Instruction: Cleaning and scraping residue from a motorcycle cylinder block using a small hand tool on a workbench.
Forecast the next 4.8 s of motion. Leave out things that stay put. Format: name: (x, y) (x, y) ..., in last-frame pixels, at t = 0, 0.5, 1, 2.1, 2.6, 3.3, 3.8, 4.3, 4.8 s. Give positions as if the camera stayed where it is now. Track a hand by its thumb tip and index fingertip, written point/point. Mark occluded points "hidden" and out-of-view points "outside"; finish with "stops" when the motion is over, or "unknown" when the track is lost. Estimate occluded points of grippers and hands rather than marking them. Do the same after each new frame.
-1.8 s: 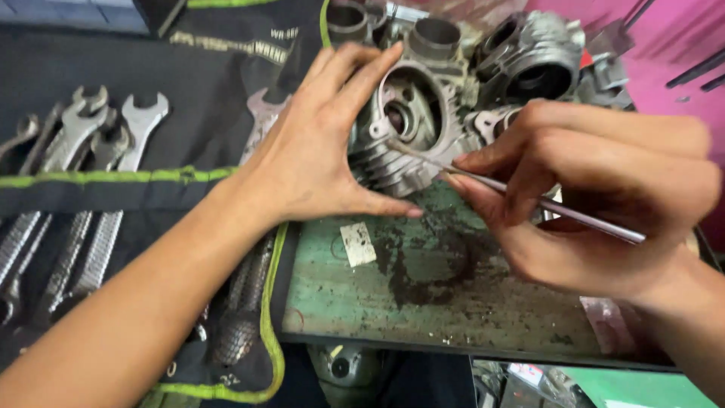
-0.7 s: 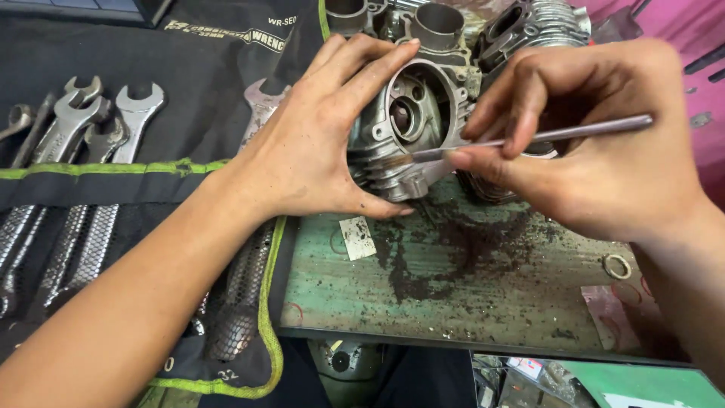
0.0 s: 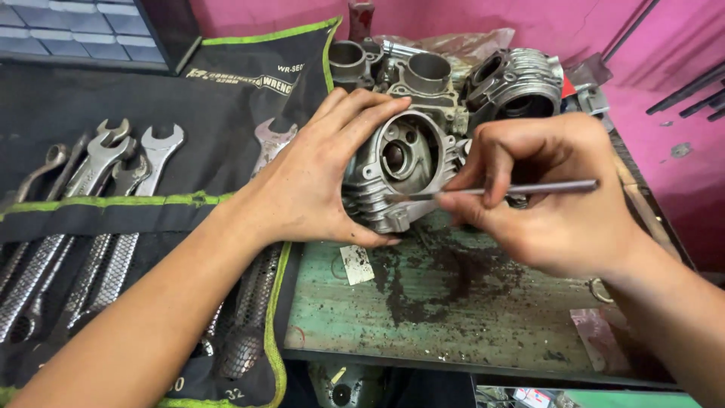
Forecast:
silver finned cylinder head: (402, 165) (401, 162) (403, 171) (411, 193) stops
thin long-handled brush: (493, 192) (501, 194) (502, 177) (549, 170) (505, 204) (500, 223) (503, 255) (501, 253) (503, 277)
left hand: (396, 248)/(406, 99) (399, 241)/(404, 93) (385, 253)/(408, 105) (388, 273)/(428, 124) (383, 274)/(428, 121) (379, 275)/(433, 128) (378, 277)/(434, 127) (387, 271)/(429, 118) (391, 271)/(430, 117)
right hand: (434, 200)/(495, 217) (449, 199)/(513, 222) (460, 202)/(519, 194) (509, 162)/(546, 175) (479, 208)/(522, 196) (466, 224)/(514, 225) (464, 244)/(513, 267) (461, 244)/(513, 276) (461, 270)/(502, 292)

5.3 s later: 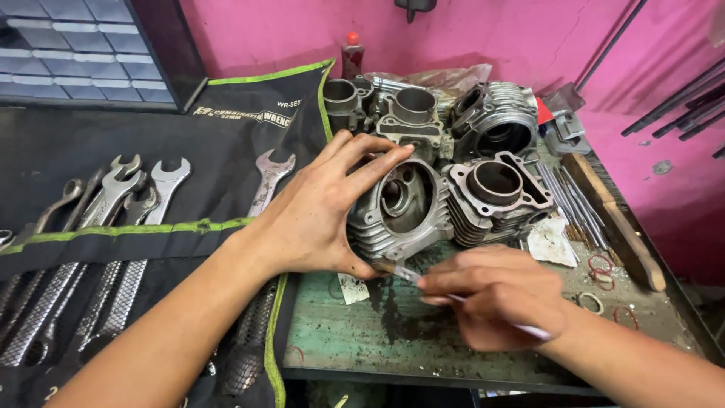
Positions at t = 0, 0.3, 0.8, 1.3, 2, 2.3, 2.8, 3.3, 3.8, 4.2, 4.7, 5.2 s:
thin long-handled brush: (462, 299) (467, 286) (474, 280) (463, 298) (460, 297) (454, 302) (451, 306) (453, 316) (465, 293) (461, 308) (464, 304) (467, 300)
right hand: (448, 305)/(473, 312) (454, 282)/(478, 304) (454, 276)/(481, 299) (450, 313)/(468, 311) (453, 324)/(463, 309) (451, 332)/(461, 311) (449, 334)/(460, 316) (452, 344)/(454, 327) (441, 296)/(466, 308) (453, 333)/(466, 321) (456, 325)/(469, 311) (444, 302)/(473, 315)

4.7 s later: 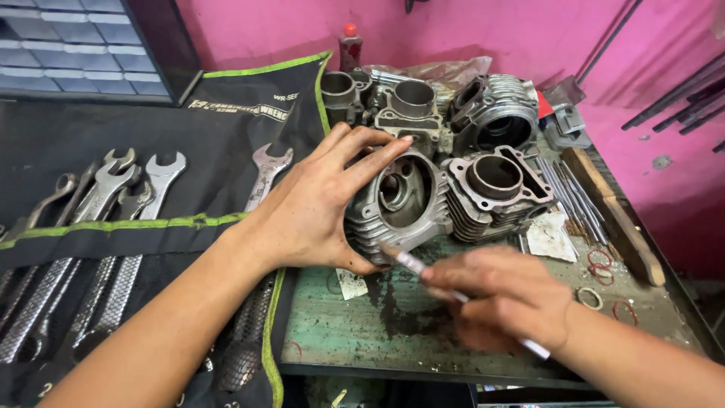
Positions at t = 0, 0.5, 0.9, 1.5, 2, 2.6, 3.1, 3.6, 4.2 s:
silver finned cylinder head: (398, 204) (397, 204) (397, 203) (397, 207) (400, 212) (401, 223) stops
thin long-handled brush: (463, 299) (466, 295) (484, 261) (488, 242) (478, 245) (454, 227) (458, 225) (441, 231) (473, 228)
left hand: (387, 274)/(407, 136) (385, 282)/(407, 135) (382, 278)/(407, 135) (376, 286)/(412, 139) (376, 289)/(415, 146) (365, 286)/(431, 168) (363, 291)/(431, 174) (361, 296)/(430, 182) (365, 295)/(432, 175)
right hand: (455, 321)/(468, 306) (442, 297)/(472, 311) (449, 250)/(484, 282) (443, 243)/(489, 261) (442, 246)/(484, 267) (433, 231)/(471, 233) (437, 230)/(476, 232) (423, 238)/(442, 249) (454, 238)/(467, 237)

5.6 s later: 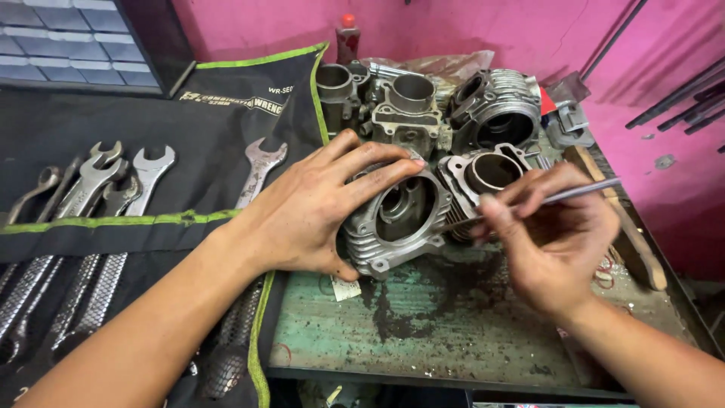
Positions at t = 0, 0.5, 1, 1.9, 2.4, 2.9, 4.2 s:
silver finned cylinder head: (394, 218) (388, 204) (374, 181) stops
thin long-handled brush: (527, 205) (503, 192) (516, 181) (511, 171) (526, 177) (520, 185) (524, 191)
left hand: (355, 294)/(417, 159) (357, 292)/(402, 145) (342, 251)/(379, 119) (347, 259)/(378, 116) stops
right hand: (484, 202)/(517, 215) (471, 197)/(504, 200) (488, 180)/(523, 191) (494, 167)/(524, 173) (499, 172)/(527, 184) (492, 180)/(528, 198) (500, 191)/(537, 205)

